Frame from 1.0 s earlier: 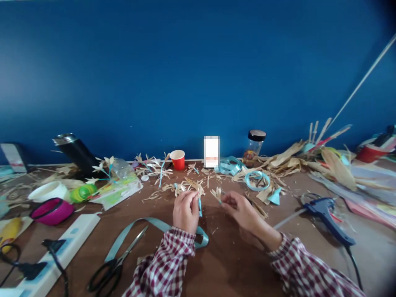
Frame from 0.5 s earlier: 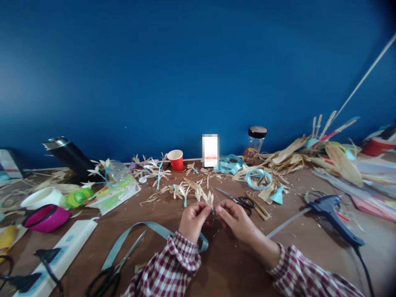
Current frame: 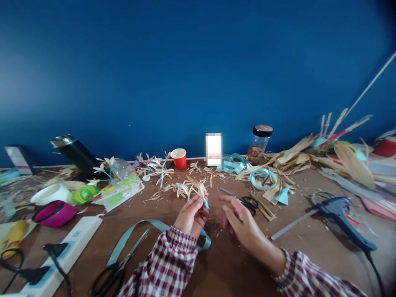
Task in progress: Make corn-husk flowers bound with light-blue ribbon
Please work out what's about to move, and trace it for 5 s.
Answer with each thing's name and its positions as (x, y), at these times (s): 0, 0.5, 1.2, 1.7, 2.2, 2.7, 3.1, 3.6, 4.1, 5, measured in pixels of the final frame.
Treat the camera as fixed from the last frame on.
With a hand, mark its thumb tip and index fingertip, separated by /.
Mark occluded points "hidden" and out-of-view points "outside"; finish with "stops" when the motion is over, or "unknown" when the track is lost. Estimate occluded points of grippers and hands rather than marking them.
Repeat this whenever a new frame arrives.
left hand: (204, 199)/(202, 195) (202, 198)/(202, 192) (199, 197)/(200, 195) (203, 196)/(201, 196) (206, 198)/(202, 196) (208, 199)/(205, 198) (211, 202)/(209, 200) (214, 203)/(211, 203) (215, 204)/(211, 200) (217, 205)/(213, 204)
right hand: (224, 206)/(218, 200) (219, 217)/(212, 216) (218, 220)/(209, 217) (218, 219)/(209, 217) (218, 218)/(209, 216) (218, 218)/(217, 226) (220, 213)/(219, 222) (220, 213)/(222, 225) (220, 212)/(223, 224) (220, 213)/(219, 224)

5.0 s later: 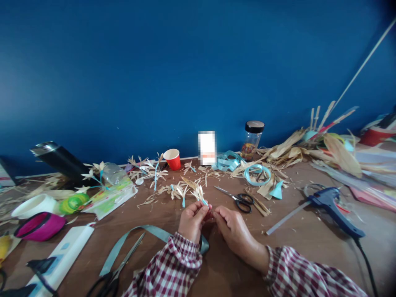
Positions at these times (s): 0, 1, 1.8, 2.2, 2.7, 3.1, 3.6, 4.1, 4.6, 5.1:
small corn-husk flower with short blue base: (200, 196) (200, 196) (198, 194) (197, 194) (198, 194) (214, 200) (216, 204) (212, 212) (211, 209) (224, 187)
thin wire stem: hidden hidden hidden hidden hidden (230, 232) (232, 235) (230, 229) (228, 223) (226, 219)
right hand: (215, 213)/(214, 224) (214, 214)/(216, 224) (213, 215)/(216, 222) (213, 217)/(216, 226) (224, 203)/(219, 200) (220, 204)/(217, 207) (224, 208)/(217, 206) (219, 209)/(214, 209) (219, 210)/(212, 211) (228, 194)/(227, 193)

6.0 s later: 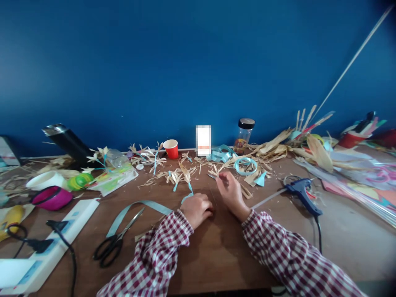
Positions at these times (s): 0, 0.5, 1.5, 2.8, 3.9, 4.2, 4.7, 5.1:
small corn-husk flower with short blue base: (215, 173) (214, 173) (214, 177) (223, 212) (191, 180) (184, 177) (193, 180) (201, 183)
corn-husk flower with ribbon-wrapped stem: (187, 177) (187, 177) (180, 173) (197, 170) (205, 166) (196, 170) (182, 178) (182, 178)
long light-blue ribbon: (150, 203) (152, 204) (152, 200) (153, 199) stops
thin wire stem: (213, 199) (214, 200) (214, 199) (206, 232) (213, 207) (214, 202) (216, 201) (217, 200)
left hand: (214, 213)/(213, 212) (211, 206)/(209, 211) (204, 191)/(208, 189) (216, 208)/(221, 201) (194, 181)/(197, 184) (188, 180)/(191, 183) (197, 182)/(196, 186) (202, 188)/(202, 189)
right hand: (218, 178)/(219, 177) (214, 180)/(214, 179) (211, 182)/(212, 183) (205, 199)/(199, 191) (206, 191)/(205, 189) (212, 188)/(208, 186) (218, 191)/(218, 194) (222, 192)/(218, 193)

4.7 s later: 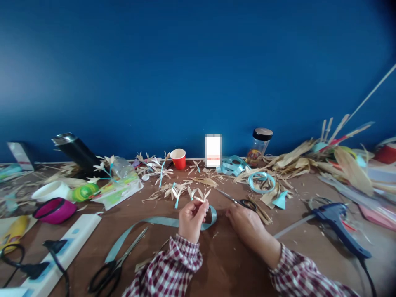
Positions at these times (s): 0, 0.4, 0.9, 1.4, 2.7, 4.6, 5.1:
small corn-husk flower with short blue base: (203, 199) (213, 203) (213, 205) (218, 207) (219, 209) hidden (208, 205)
left hand: (208, 203)/(206, 206) (214, 210)/(214, 211) (214, 210)/(213, 212) (216, 212)/(217, 215) (218, 214)/(218, 213) unknown
right hand: (231, 212)/(231, 214) (237, 214)/(232, 214) (235, 209)/(232, 211) (241, 215)/(235, 216) (244, 219)/(236, 214) unknown

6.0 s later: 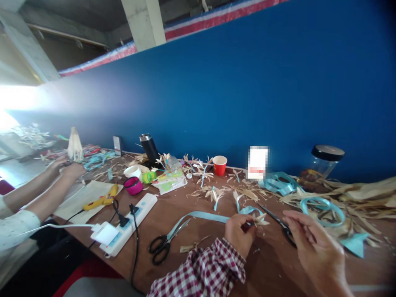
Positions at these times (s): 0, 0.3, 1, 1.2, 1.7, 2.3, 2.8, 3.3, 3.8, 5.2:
small corn-husk flower with short blue base: (260, 220) (260, 222) (261, 226) (261, 225) (264, 226) (264, 228) (264, 227) (260, 220) (240, 202) (226, 196)
thin wire stem: hidden hidden hidden hidden hidden hidden hidden (287, 222) (270, 212) hidden
left hand: (255, 227)/(259, 221) (258, 229)/(263, 225) (261, 227)/(264, 227) (262, 227)/(264, 227) (260, 228)/(266, 227) (261, 229)/(265, 233) (261, 230)/(265, 230) (263, 227)/(263, 231) (246, 206)/(246, 205) (235, 201)/(233, 199)
right hand: (288, 223)/(286, 216) (285, 223)/(284, 218) (284, 227)/(283, 225) (280, 228)/(278, 226) (277, 229)/(273, 228) (274, 228)/(270, 230) (276, 227)/(273, 228) (294, 216)/(292, 213) (277, 227)/(272, 218) (248, 215)/(247, 216)

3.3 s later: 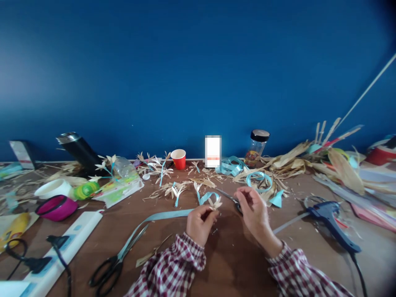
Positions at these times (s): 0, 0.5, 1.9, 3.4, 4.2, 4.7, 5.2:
small corn-husk flower with short blue base: (215, 205) (197, 193) (184, 190) (191, 194) (197, 192) (197, 196) (200, 193)
corn-husk flower with ribbon-wrapped stem: (198, 189) hidden (197, 194) (196, 196) (202, 198) (203, 201) (205, 197)
thin wire stem: (235, 200) (223, 195) hidden hidden hidden hidden hidden
left hand: (217, 210)/(218, 214) (202, 196)/(202, 194) (193, 193)/(191, 191) (199, 201)/(199, 199) (205, 199)/(201, 202) (205, 202)/(206, 203) (207, 202)/(205, 205)
right hand: (239, 193)/(238, 191) (229, 206)/(226, 200) (205, 203)/(205, 204) (205, 210)/(204, 212) (211, 212)/(206, 210) (210, 213)/(211, 219) (209, 214)/(210, 215)

